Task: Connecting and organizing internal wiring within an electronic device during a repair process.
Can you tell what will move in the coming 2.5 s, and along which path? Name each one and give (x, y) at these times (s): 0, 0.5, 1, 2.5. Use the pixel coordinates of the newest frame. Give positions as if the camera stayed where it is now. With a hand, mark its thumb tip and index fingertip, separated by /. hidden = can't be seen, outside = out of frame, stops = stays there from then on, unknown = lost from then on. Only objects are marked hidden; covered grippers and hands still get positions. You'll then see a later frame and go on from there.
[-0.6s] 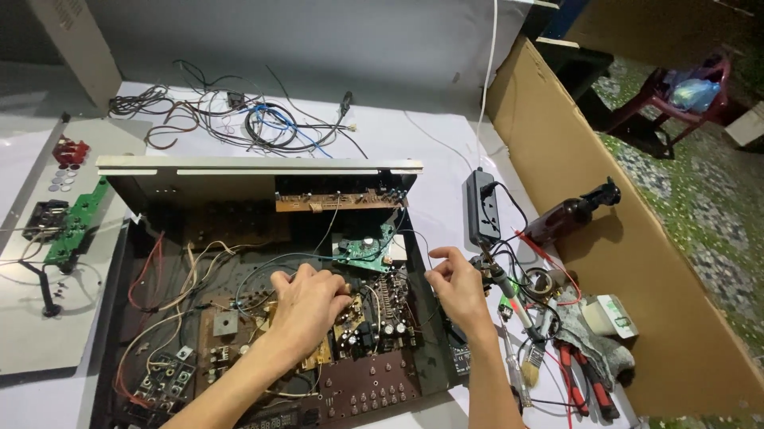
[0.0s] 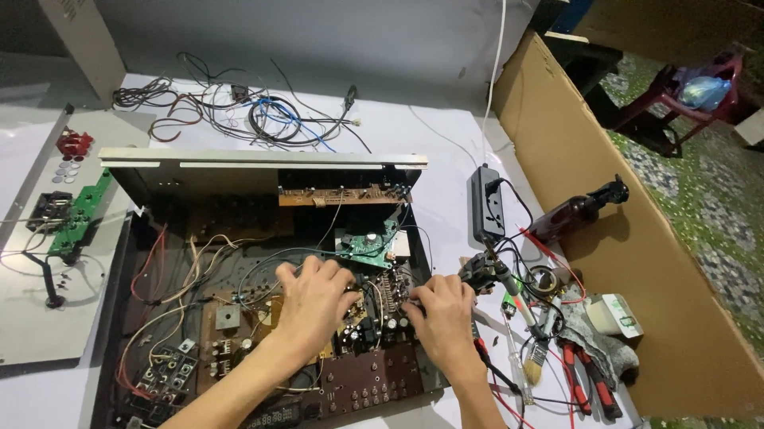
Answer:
left hand: (356, 294)/(352, 282) (402, 295)/(401, 292) (404, 295)/(404, 293) (396, 301)/(398, 295)

